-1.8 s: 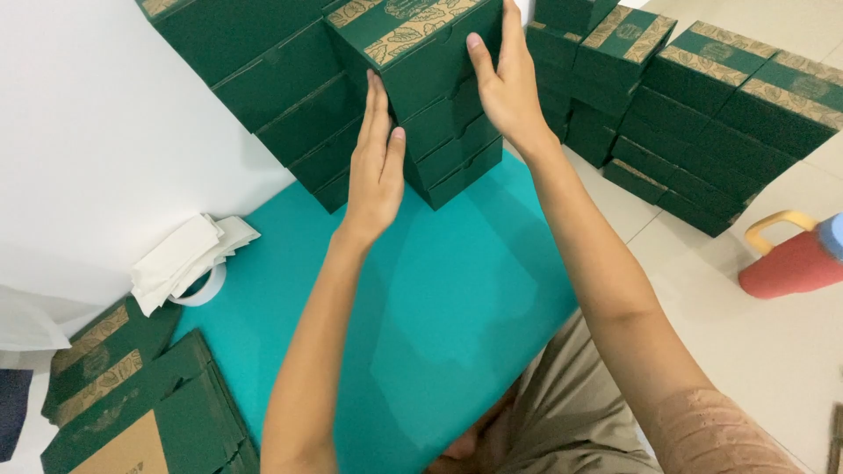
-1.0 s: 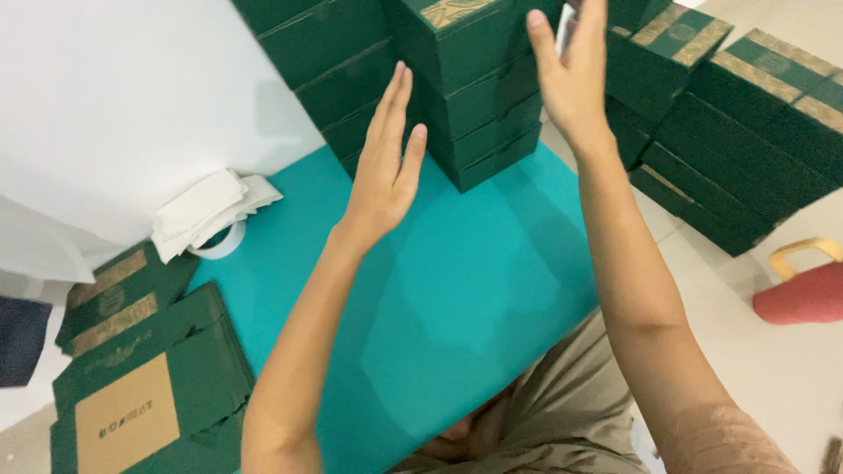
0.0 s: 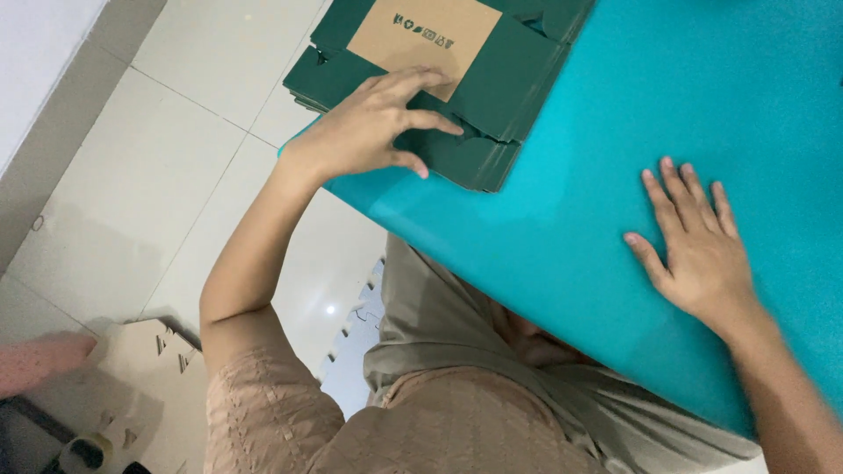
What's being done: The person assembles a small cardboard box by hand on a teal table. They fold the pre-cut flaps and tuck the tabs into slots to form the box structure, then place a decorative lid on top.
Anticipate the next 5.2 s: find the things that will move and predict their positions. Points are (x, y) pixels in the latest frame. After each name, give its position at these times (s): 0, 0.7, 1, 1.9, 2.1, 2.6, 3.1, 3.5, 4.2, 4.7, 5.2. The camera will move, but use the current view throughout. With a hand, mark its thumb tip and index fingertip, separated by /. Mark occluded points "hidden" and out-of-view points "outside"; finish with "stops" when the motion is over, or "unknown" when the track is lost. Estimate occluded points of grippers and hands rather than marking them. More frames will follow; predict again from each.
green and brown cardboard box blank: (428, 39) (428, 39) (428, 39) (428, 39) (409, 48) (411, 34) outside (344, 18) (688, 204) (719, 188) (706, 184)
left hand: (426, 175)/(458, 131) (408, 180)/(442, 142) (406, 178)/(441, 144) (409, 177)/(443, 139) (408, 174)/(441, 138) (379, 103)/(422, 77) (311, 55)/(360, 20) (213, 104)/(185, 65) (566, 291)/(566, 276) (547, 334)/(573, 282) (554, 315)/(580, 264)
right hand: (630, 241)/(649, 174) (608, 242)/(624, 178) (607, 241)/(624, 177) (609, 241)/(625, 176) (608, 241)/(625, 176) (612, 240)/(627, 176) (611, 238)/(629, 173) (618, 240)/(634, 180) (742, 240)/(761, 197) (589, 354)/(641, 278) (653, 354)/(639, 302)

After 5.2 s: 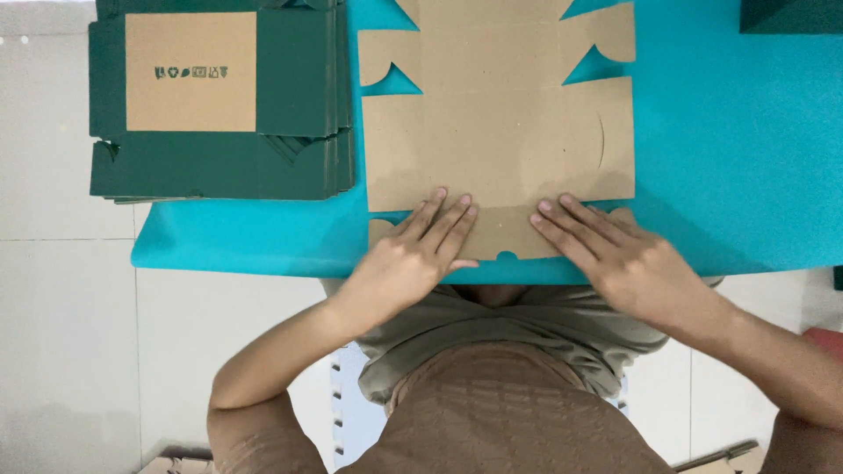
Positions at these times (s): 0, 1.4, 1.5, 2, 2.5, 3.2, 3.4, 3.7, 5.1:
green and brown cardboard box blank: (493, 99) (493, 85) (493, 87) (497, 88) (493, 96) (497, 99) (498, 92) (498, 90) (520, 86)
left hand: (476, 266)/(472, 209) (453, 177)/(440, 147) (457, 181)/(435, 138) (506, 264)/(484, 187) (491, 257)/(492, 199) (473, 256)/(477, 200) (447, 247)/(449, 193) (443, 239)/(448, 192) (444, 77)/(468, 45)
right hand: (577, 256)/(539, 217) (561, 169)/(564, 149) (558, 171)/(567, 139) (517, 254)/(523, 195) (508, 246)/(501, 203) (533, 241)/(518, 206) (563, 236)/(550, 208) (561, 231)/(553, 208) (599, 83)/(586, 52)

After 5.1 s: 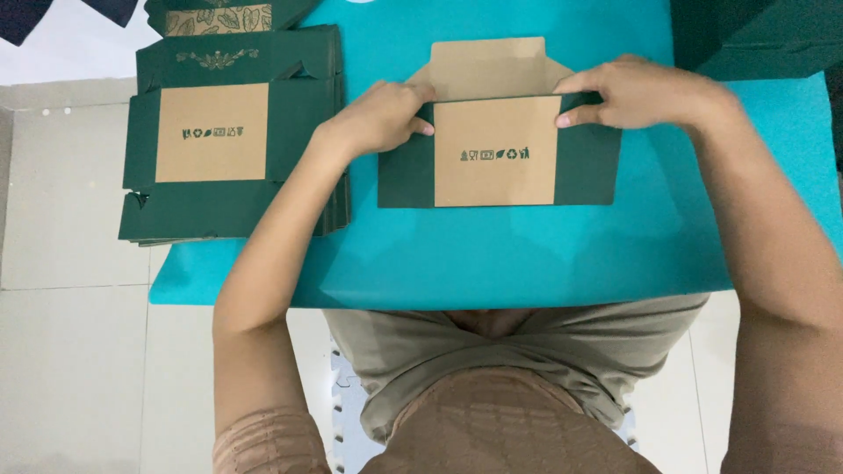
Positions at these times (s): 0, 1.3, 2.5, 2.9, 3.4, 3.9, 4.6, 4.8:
green and brown cardboard box blank: (494, 132) (489, 137) (493, 137) (487, 149) (475, 152) stops
left hand: (428, 127)/(447, 101) (474, 165)/(474, 114) (485, 238)/(484, 186) (473, 166)/(452, 122) (495, 171)/(483, 105) (496, 165)/(476, 99) stops
right hand: (561, 126)/(549, 102) (496, 162)/(497, 106) (547, 162)/(551, 100) (516, 214)/(530, 172) (576, 171)/(580, 143) (565, 143)/(552, 88) (566, 149)/(545, 116) (566, 145)/(545, 115)

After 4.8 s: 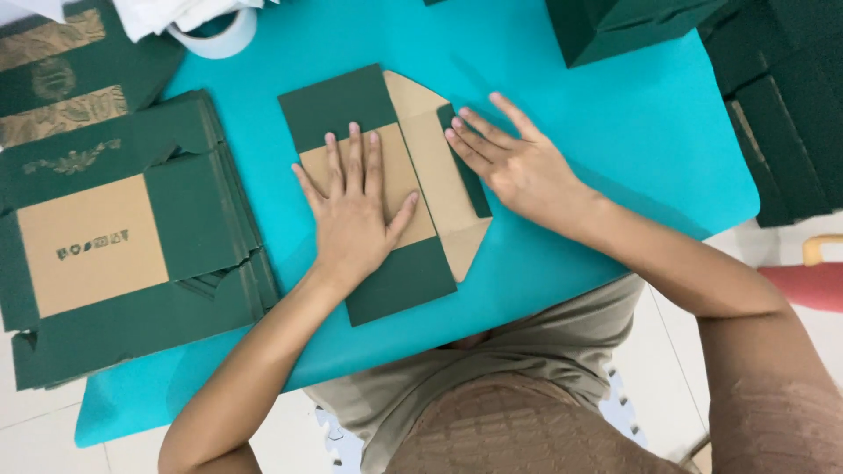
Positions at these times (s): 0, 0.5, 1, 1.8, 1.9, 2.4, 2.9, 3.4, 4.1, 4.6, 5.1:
green and brown cardboard box blank: (393, 187) (386, 188) (385, 190) (386, 188) (387, 189) (409, 194) (394, 178) (399, 174) (390, 174) (394, 170) (397, 170)
left hand: (416, 197)/(377, 137) (418, 194)/(372, 136) (417, 193)/(372, 136) (437, 219)/(436, 212) (429, 216)/(429, 210) (332, 194)/(370, 201) (274, 230)/(289, 222) (383, 224)/(387, 188) (356, 226)/(333, 177) (361, 230)/(336, 171) (364, 230)/(336, 174)
right hand: (479, 163)/(450, 139) (477, 202)/(452, 170) (471, 245)/(461, 192) (475, 226)/(479, 192) (476, 199)/(483, 166) (518, 183)/(499, 159) (543, 146)/(520, 127) (530, 217)/(522, 166) (503, 215)/(497, 184) (484, 238)/(493, 189) (454, 253)/(450, 204)

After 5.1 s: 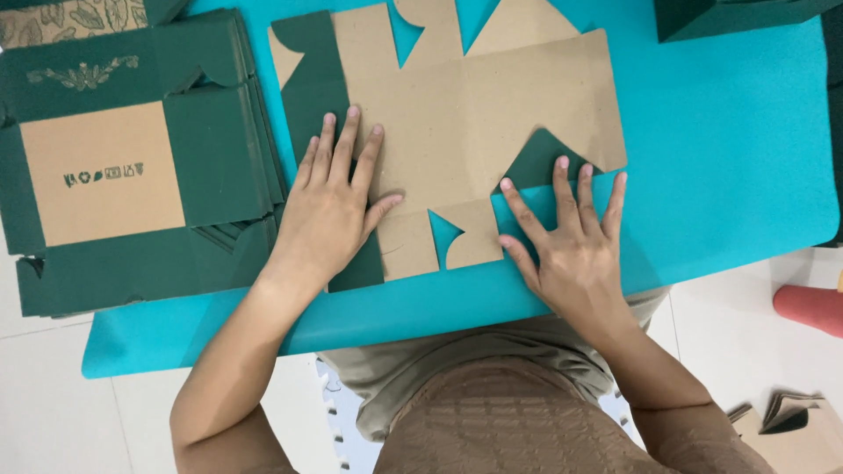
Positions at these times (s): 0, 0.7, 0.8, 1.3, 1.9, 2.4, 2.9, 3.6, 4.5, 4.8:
green and brown cardboard box blank: (448, 134) (451, 137) (448, 137) (445, 139) (443, 133) (442, 135) (442, 138) (447, 155) (472, 142) (477, 134)
left hand: (400, 196)/(379, 129) (399, 196)/(380, 129) (399, 197)/(378, 130) (431, 234)/(390, 136) (427, 236)/(388, 135) (426, 232)/(389, 136) (417, 219)/(389, 138) (273, 225)/(284, 173) (409, 282)/(373, 228) (382, 191)/(348, 185)
right hand: (496, 236)/(502, 182) (521, 240)/(548, 171) (547, 231)/(569, 171) (517, 259)/(503, 242) (467, 252)/(471, 190) (445, 268)/(452, 197) (435, 267)/(425, 211) (535, 226)/(532, 173) (535, 250)/(547, 212) (522, 245)/(529, 217)

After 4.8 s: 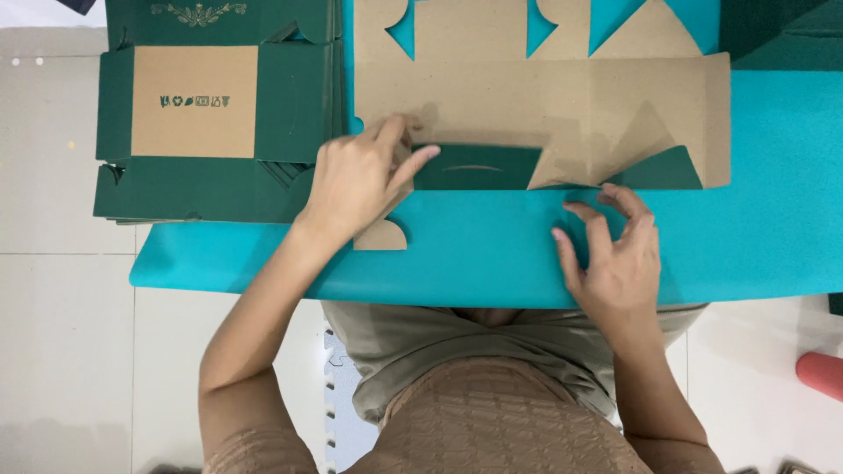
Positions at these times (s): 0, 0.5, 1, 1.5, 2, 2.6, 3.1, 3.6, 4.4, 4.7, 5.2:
left hand: (436, 153)/(405, 145) (467, 212)/(478, 175) (535, 246)/(505, 183) (505, 243)/(468, 187) (454, 228)/(442, 183) (365, 211)/(371, 193) (414, 194)/(384, 156) (450, 242)/(408, 182) (415, 217)/(369, 175) (404, 203)/(354, 162) (410, 211)/(362, 158)
right hand: (555, 232)/(568, 205) (526, 225)/(512, 190) (539, 223)/(512, 193) (545, 222)/(517, 192) (545, 224)/(517, 194) (547, 224)/(517, 194) (548, 227)/(523, 191) (549, 227)/(523, 189) (548, 227)/(522, 189) (564, 221)/(546, 189) (707, 170)/(756, 124)

